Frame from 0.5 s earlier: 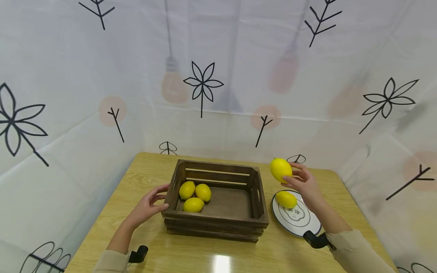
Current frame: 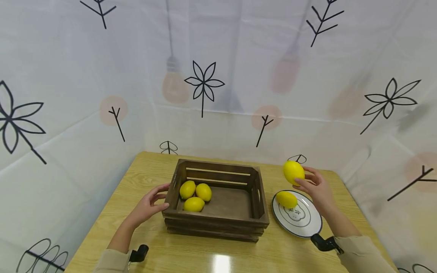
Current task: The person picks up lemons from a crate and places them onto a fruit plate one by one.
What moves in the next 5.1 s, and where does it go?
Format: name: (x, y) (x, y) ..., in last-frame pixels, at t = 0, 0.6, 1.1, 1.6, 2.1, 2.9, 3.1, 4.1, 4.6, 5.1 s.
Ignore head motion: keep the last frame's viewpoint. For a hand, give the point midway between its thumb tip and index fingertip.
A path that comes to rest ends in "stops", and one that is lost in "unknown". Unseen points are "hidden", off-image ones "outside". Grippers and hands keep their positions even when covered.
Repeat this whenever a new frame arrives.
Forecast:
yellow lemon: (294, 172) (301, 178) (304, 184) (303, 189) (302, 193) (295, 197) stops
right hand: (304, 174) (311, 178) (315, 185) (314, 190) (314, 195) (310, 198) (312, 197) (310, 179) (298, 174) (289, 169)

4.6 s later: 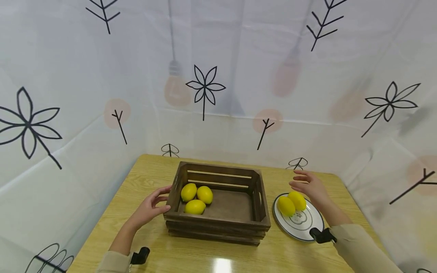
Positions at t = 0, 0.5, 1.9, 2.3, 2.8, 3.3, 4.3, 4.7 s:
right hand: (299, 177) (290, 172) (261, 155) (252, 155) (240, 157) (231, 160) (216, 183) (214, 191)

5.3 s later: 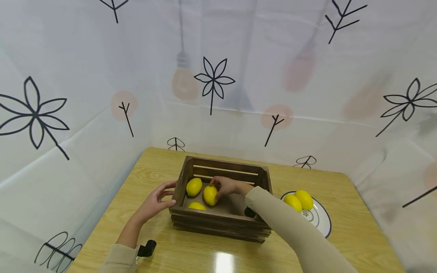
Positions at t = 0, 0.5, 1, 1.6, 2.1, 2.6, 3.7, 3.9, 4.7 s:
yellow lemon: (211, 195) (214, 198) (215, 202) (207, 189) (210, 175) (221, 163) (248, 158) (252, 161) (274, 168)
right hand: (217, 193) (218, 197) (218, 202) (212, 187) (216, 174) (228, 162) (256, 156) (261, 159) (282, 167)

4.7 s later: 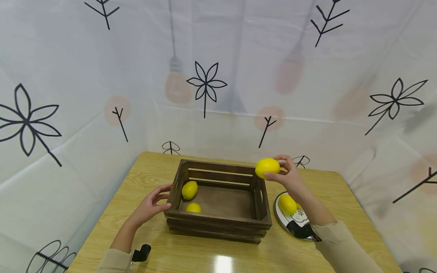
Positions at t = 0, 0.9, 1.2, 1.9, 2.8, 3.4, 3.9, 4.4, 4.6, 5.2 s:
yellow lemon: (267, 168) (287, 180) (292, 184) (301, 195) (309, 206) (311, 212) stops
right hand: (275, 167) (294, 179) (300, 182) (308, 194) (317, 206) (317, 210) (320, 210) (328, 208) (329, 206) (324, 195)

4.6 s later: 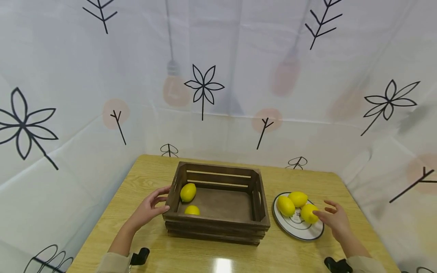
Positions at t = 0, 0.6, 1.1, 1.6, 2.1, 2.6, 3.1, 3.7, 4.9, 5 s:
right hand: (327, 207) (322, 195) (309, 185) (295, 175) (284, 169) (274, 165) (264, 160) (249, 159) (221, 171) (219, 173)

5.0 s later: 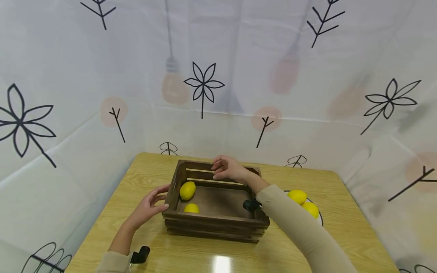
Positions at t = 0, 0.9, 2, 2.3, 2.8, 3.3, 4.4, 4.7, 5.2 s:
yellow lemon: (191, 209) (191, 209) (190, 209) (190, 209) (192, 209) (193, 207) (197, 170) (204, 165) (219, 158)
right hand: (219, 172) (205, 196) (199, 211) (198, 212) (199, 211) (198, 209) (205, 169) (211, 162) (227, 155)

